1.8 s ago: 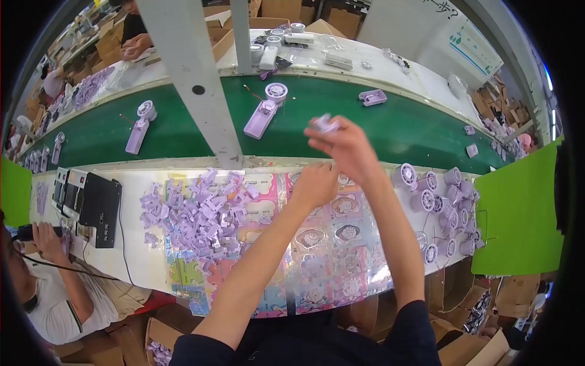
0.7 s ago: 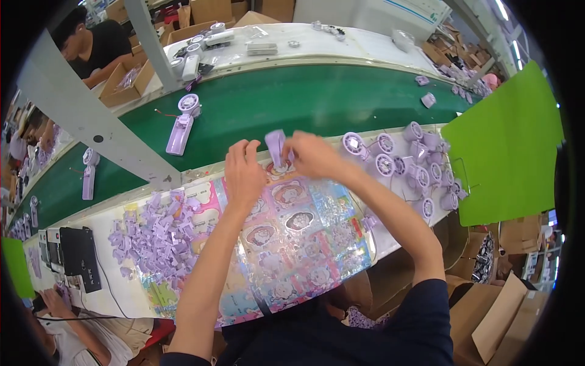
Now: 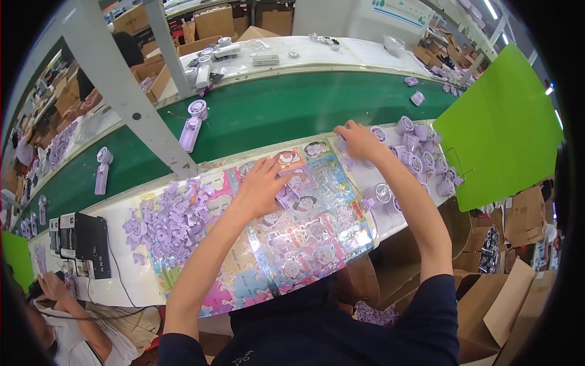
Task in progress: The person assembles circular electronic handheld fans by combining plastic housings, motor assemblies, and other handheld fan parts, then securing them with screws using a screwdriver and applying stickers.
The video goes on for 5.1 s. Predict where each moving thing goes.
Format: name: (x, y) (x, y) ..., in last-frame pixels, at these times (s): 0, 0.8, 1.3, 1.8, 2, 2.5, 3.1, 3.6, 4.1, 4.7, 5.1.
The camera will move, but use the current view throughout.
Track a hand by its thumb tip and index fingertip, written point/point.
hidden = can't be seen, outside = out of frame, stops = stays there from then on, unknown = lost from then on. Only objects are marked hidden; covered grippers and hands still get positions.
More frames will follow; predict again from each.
purple fan handle housing: (286, 194) (275, 209) (270, 206) (267, 198) (253, 163) (231, 128) (201, 137) stops
round purple fan head: (345, 142) (291, 183) (288, 182) (285, 164) (265, 126) (231, 102) (204, 110) stops
left hand: (275, 194)/(289, 176) (287, 225)/(275, 196) (285, 209)/(276, 193) (274, 189)/(272, 178) (259, 151)/(258, 151) (233, 119)/(224, 124) (313, 217)/(315, 211) (314, 217)/(315, 213) (316, 215)/(317, 212) (321, 222)/(322, 217) (317, 223)/(320, 220)
right hand: (350, 142)/(339, 127) (287, 186)/(305, 169) (280, 183)/(296, 160) (307, 157)/(315, 159) (309, 211)/(313, 206) (310, 209)/(313, 208) (318, 208)/(321, 204) (334, 218)/(337, 221) unknown

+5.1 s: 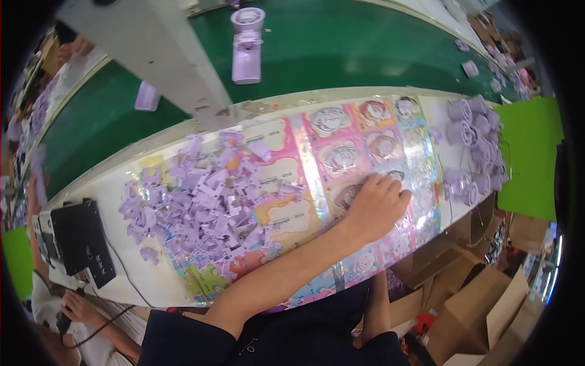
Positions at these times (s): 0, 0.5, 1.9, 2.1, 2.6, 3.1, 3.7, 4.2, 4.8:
left hand: (396, 203)/(398, 199) (393, 200)/(394, 197) (389, 194)/(392, 189) (389, 192)/(391, 187) (237, 224)/(234, 224) (155, 201)/(140, 189) (137, 203)/(129, 196) (126, 182)/(123, 186) (332, 192)/(334, 184)

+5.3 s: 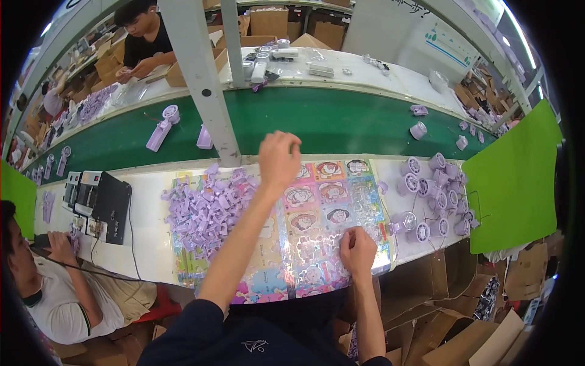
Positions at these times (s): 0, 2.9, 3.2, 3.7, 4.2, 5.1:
left hand: (296, 146)/(298, 144) (345, 215)/(345, 213) stops
right hand: (347, 234)/(350, 234) (345, 236)/(348, 236) (345, 236)/(348, 236) (344, 236)/(348, 236) (378, 239)/(395, 229) (382, 219)/(394, 211)

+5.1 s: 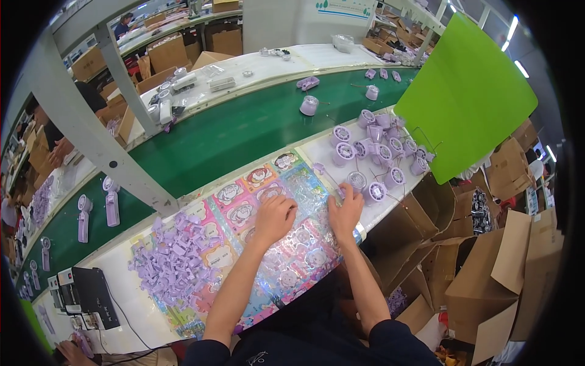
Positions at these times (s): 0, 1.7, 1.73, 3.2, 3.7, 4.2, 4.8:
left hand: (294, 209)/(294, 208) (295, 210)/(294, 209) (295, 210)/(294, 209) (294, 209)/(294, 207) (294, 209)/(294, 208) (294, 209)/(294, 208) (313, 226)/(316, 218)
right hand: (333, 197)/(342, 184) (334, 216)/(334, 212) (334, 216)/(334, 212) (335, 214)/(335, 212) (335, 213)/(336, 217) (331, 215)/(334, 217) (311, 220)/(314, 223)

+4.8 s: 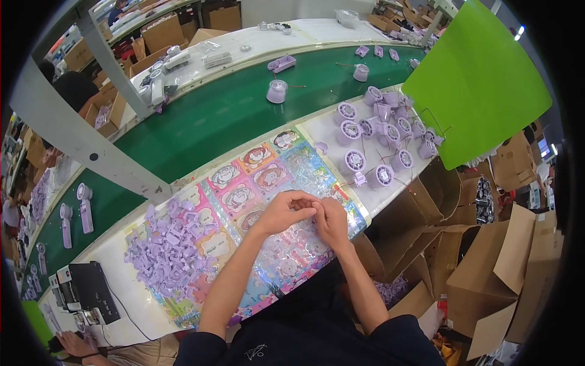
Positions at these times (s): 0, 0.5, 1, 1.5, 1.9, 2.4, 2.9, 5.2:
left hand: (315, 210)/(319, 202) (311, 207)/(315, 206) (311, 211)/(314, 207) (310, 211)/(314, 207) (309, 215)/(317, 209) (255, 185)/(257, 193) (253, 177)/(254, 188) (266, 175)/(264, 183)
right hand: (313, 204)/(316, 207) (312, 207)/(317, 211) (310, 208)/(317, 211) (310, 207)/(316, 211) (311, 208)/(303, 209) (300, 221)/(305, 219) (302, 194)/(306, 194) (314, 189)/(309, 189)

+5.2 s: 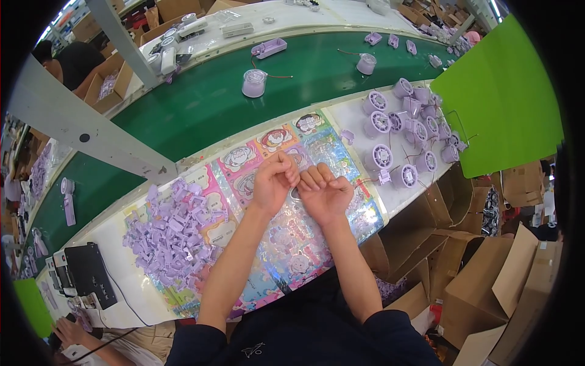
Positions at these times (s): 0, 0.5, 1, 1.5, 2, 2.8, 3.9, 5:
round purple fan head: (254, 83) (254, 83) (254, 83) (254, 83) (254, 83) (254, 83) (280, 188) (272, 211)
small purple plastic bracket: hidden hidden hidden hidden hidden hidden (324, 159) (300, 170)
right hand: (336, 181)/(330, 181) (335, 179)/(331, 181) (334, 180)/(329, 182) (332, 182)/(329, 182) (327, 169)/(328, 159) (333, 148)/(334, 133) (325, 162)/(324, 149) (303, 175)/(300, 159)

